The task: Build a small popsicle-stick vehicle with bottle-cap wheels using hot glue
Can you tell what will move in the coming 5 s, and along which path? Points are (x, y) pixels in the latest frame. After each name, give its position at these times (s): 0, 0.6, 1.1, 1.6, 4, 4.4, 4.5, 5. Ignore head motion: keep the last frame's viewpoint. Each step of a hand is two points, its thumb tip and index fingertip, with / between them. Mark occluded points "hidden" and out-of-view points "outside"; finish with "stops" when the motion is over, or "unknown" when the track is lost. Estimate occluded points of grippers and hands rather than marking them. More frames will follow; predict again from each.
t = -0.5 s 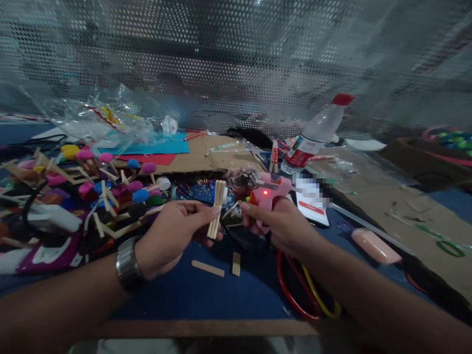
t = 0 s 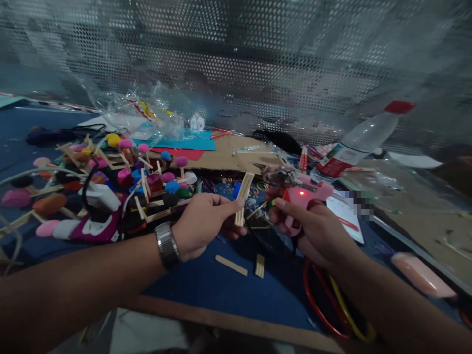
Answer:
pink hot glue gun: (299, 192) (321, 182) (324, 176) (310, 180) (317, 202) stops
popsicle-stick frame with blue and white cap wheel: (243, 199) (243, 198) (244, 200) (233, 198) (226, 190) stops
left hand: (243, 201)/(239, 215) (249, 202)/(240, 210) (249, 209)/(242, 204) (253, 200)/(230, 174) (246, 193)/(247, 185) stops
right hand: (270, 201)/(268, 195) (296, 180)/(293, 181) (287, 182)/(289, 178) (280, 186)/(276, 185) (280, 213)/(280, 224) (277, 211)/(278, 222) stops

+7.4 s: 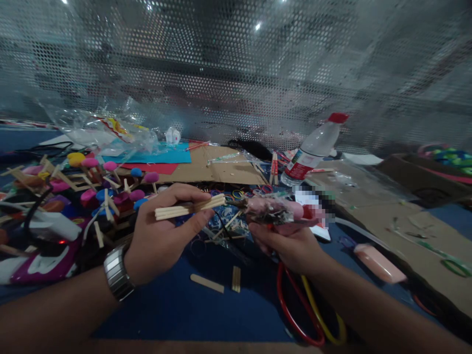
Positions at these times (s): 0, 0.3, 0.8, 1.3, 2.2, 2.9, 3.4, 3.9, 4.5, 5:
pink hot glue gun: (279, 212) (279, 212) (279, 212) (277, 208) (282, 191) (282, 214) stops
right hand: (246, 224)/(251, 233) (246, 224)/(257, 240) (244, 226)/(256, 239) (247, 219)/(253, 229) (251, 205)/(256, 208) (244, 226)/(241, 216) (245, 225)/(245, 223) unknown

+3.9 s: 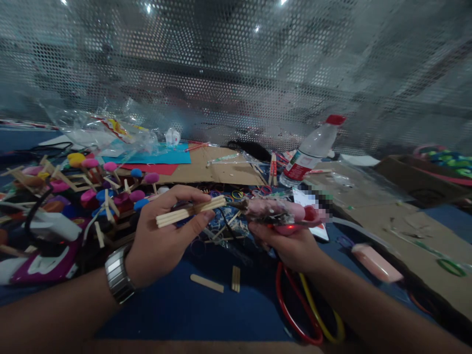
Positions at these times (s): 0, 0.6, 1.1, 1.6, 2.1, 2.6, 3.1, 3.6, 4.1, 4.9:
pink hot glue gun: (280, 214) (280, 214) (280, 213) (283, 196) (268, 188) (262, 190) (274, 191) (284, 190) (296, 194) (302, 209)
popsicle-stick frame with blue and white cap wheel: (190, 211) (191, 211) (190, 210) (187, 207) (188, 207) (189, 209) (202, 219) (203, 221) (204, 222) (210, 230)
yellow and green bottle-cap wheel: (250, 210) (250, 210) (250, 210) (250, 210) (250, 210) (251, 205) (248, 208) (250, 208) (257, 213) (256, 227)
left hand: (210, 209)/(209, 202) (210, 209)/(210, 202) (208, 208)/(207, 201) (205, 204)/(205, 197) (206, 204)/(205, 197) (208, 206)/(206, 200) (220, 219)/(220, 214) (221, 222)/(222, 216) (220, 223)/(222, 217) (225, 230)/(228, 226)

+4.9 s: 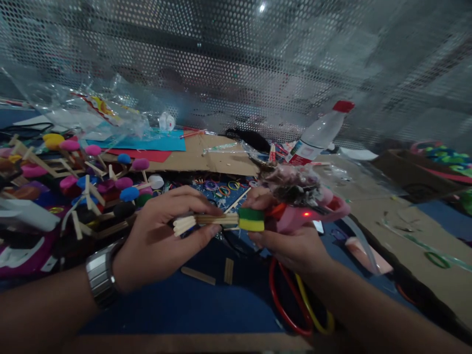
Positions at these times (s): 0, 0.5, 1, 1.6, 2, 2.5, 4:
left hand: (217, 222)/(221, 219) (217, 224)/(224, 220) (216, 224)/(225, 221) (214, 226)/(230, 221) (216, 228)/(232, 223) (216, 228)/(233, 223) (215, 229)/(229, 222)
right hand: (248, 234)/(256, 209) (247, 232)/(247, 211) (250, 233)/(246, 212) (249, 235)/(250, 213) stops

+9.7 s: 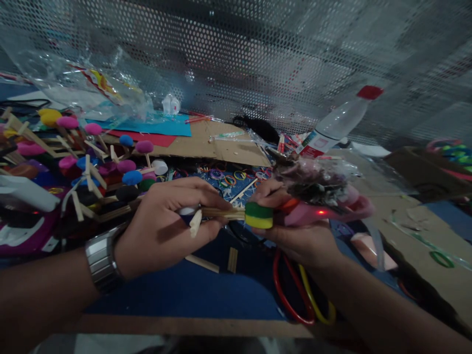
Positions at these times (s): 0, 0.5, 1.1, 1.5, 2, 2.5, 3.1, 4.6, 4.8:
pink hot glue gun: (321, 198) (319, 198) (319, 198) (319, 198) (317, 197) (316, 196) (315, 196) (292, 180) (292, 180)
popsicle-stick frame with blue and white cap wheel: (206, 215) (205, 215) (205, 216) (205, 216) (205, 216) (205, 216) (205, 216) (206, 192) (206, 193)
yellow and green bottle-cap wheel: (259, 216) (259, 216) (258, 216) (259, 216) (258, 216) (258, 216) (257, 216) (252, 200) (252, 201)
left hand: (224, 218)/(239, 213) (224, 219)/(238, 212) (223, 221)/(236, 214) (224, 220)/(233, 214) (222, 219)/(234, 213) (224, 219)/(234, 213) (223, 219)/(234, 214) (217, 199)/(218, 175) (218, 200)/(219, 176)
right hand: (250, 227)/(261, 206) (250, 227)/(258, 207) (250, 227)/(259, 206) (251, 227)/(258, 208) (249, 228)/(259, 209) (248, 228)/(256, 210) (247, 229)/(259, 209) (252, 201)/(242, 188) (252, 203)/(242, 189)

